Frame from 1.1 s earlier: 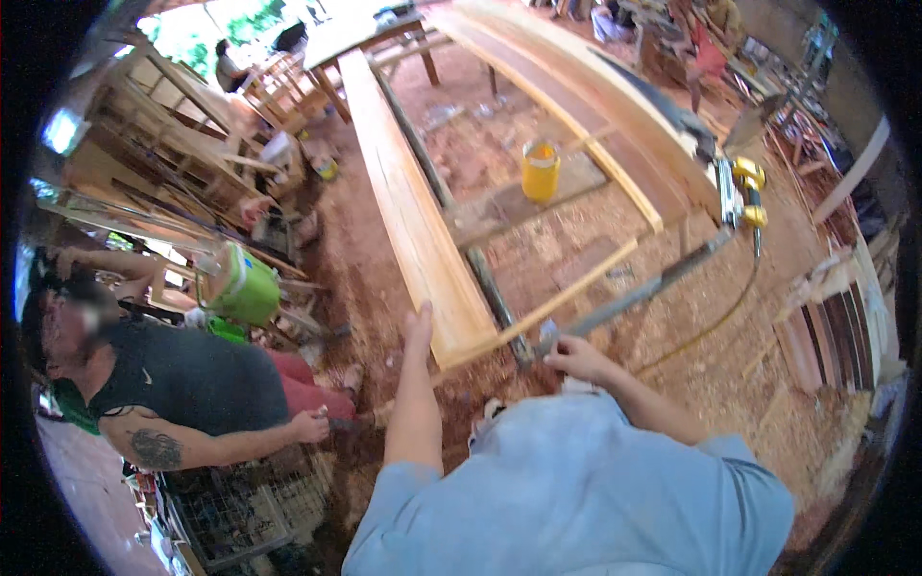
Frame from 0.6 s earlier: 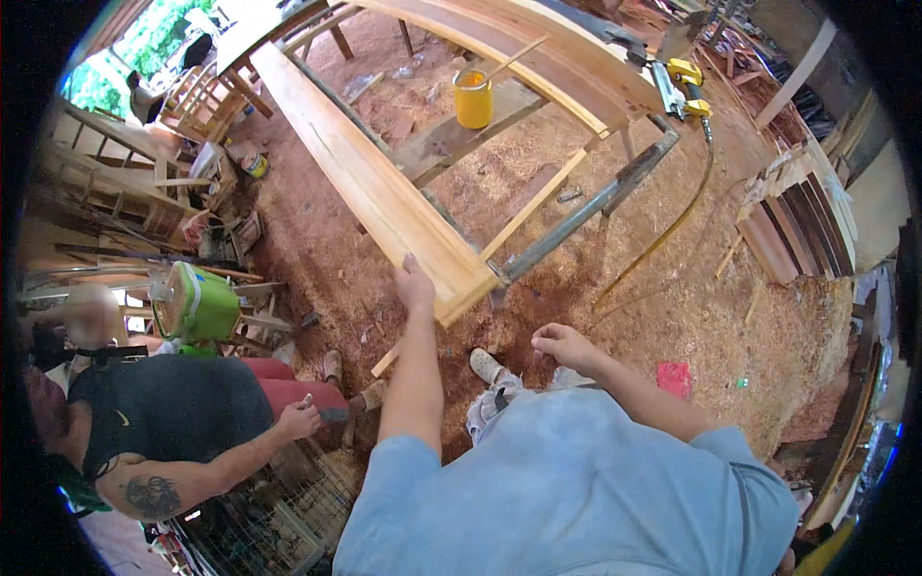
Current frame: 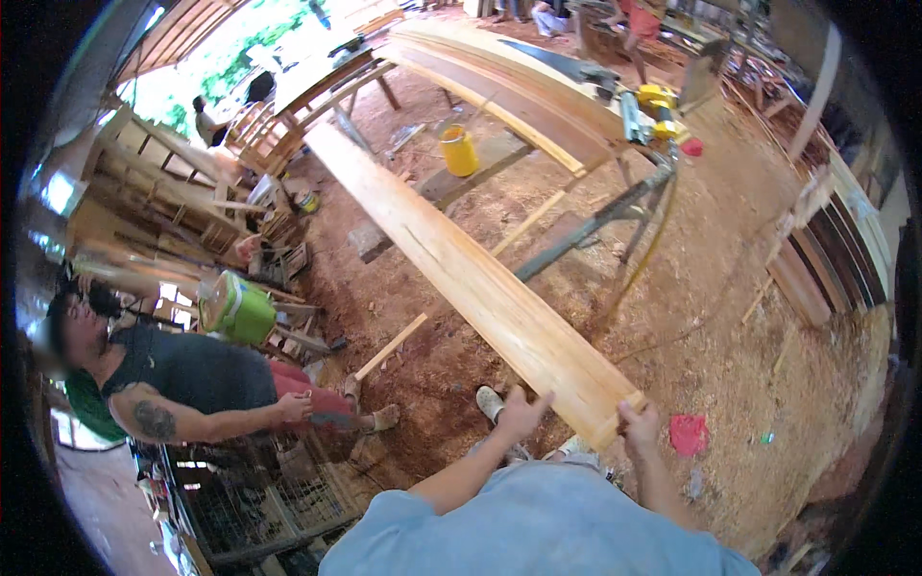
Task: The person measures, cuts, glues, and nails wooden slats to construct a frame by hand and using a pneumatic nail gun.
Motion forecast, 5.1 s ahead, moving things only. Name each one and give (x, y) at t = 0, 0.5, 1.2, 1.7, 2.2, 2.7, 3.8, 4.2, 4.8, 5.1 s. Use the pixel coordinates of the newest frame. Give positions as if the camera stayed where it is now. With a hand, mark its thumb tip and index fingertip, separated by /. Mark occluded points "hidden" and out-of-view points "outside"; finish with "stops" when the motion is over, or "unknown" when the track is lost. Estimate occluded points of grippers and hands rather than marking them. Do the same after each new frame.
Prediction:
wide light wooden plank: (444, 259) (480, 308) (540, 264) (657, 275) (608, 260) (545, 167) (500, 108) (484, 108) stops
left hand: (533, 381)/(519, 387) (443, 299)/(460, 295) (510, 264)/(537, 258) (650, 298)/(672, 293) (596, 281)/(622, 283) (547, 195)/(549, 196) (558, 168)/(558, 182) (572, 178)/(567, 186) (570, 212)/(567, 223) (514, 334)/(511, 342)
right hand: (619, 400)/(624, 396) (709, 486)/(694, 481) (709, 523)/(711, 519) (712, 537)/(710, 529) (719, 524)/(712, 513) (746, 428)/(733, 421) (656, 305)/(654, 303) (663, 301)/(662, 298) (654, 332)/(651, 344) (611, 340)/(621, 354)

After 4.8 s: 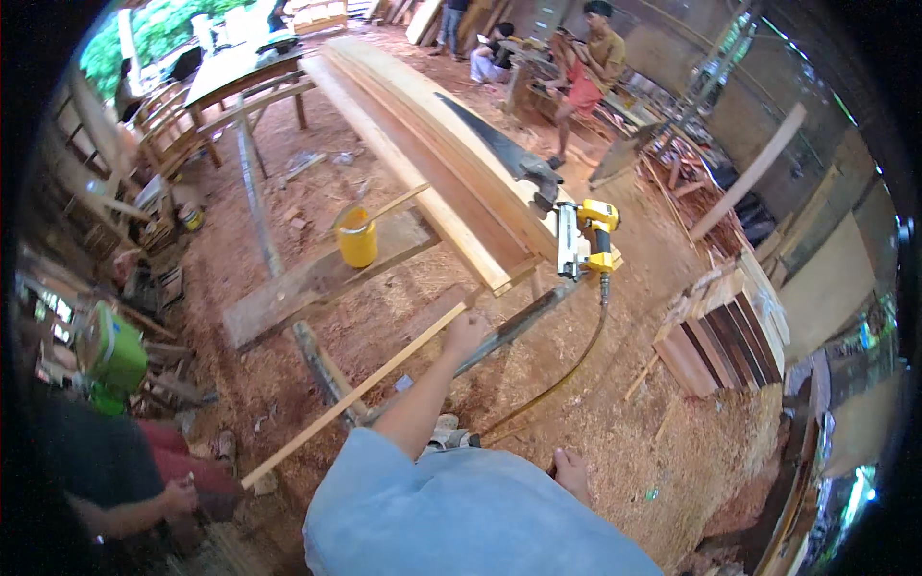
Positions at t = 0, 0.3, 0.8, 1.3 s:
long thin wooden slat: (372, 382) (372, 382) (337, 381) (391, 370)
left hand: (460, 315)/(454, 324) (396, 444)/(393, 448) (246, 480)/(245, 483) (286, 451)/(289, 449)
right hand: (545, 446)/(542, 456) (501, 459)/(511, 468) (411, 504)/(415, 505) (321, 467)/(326, 465)

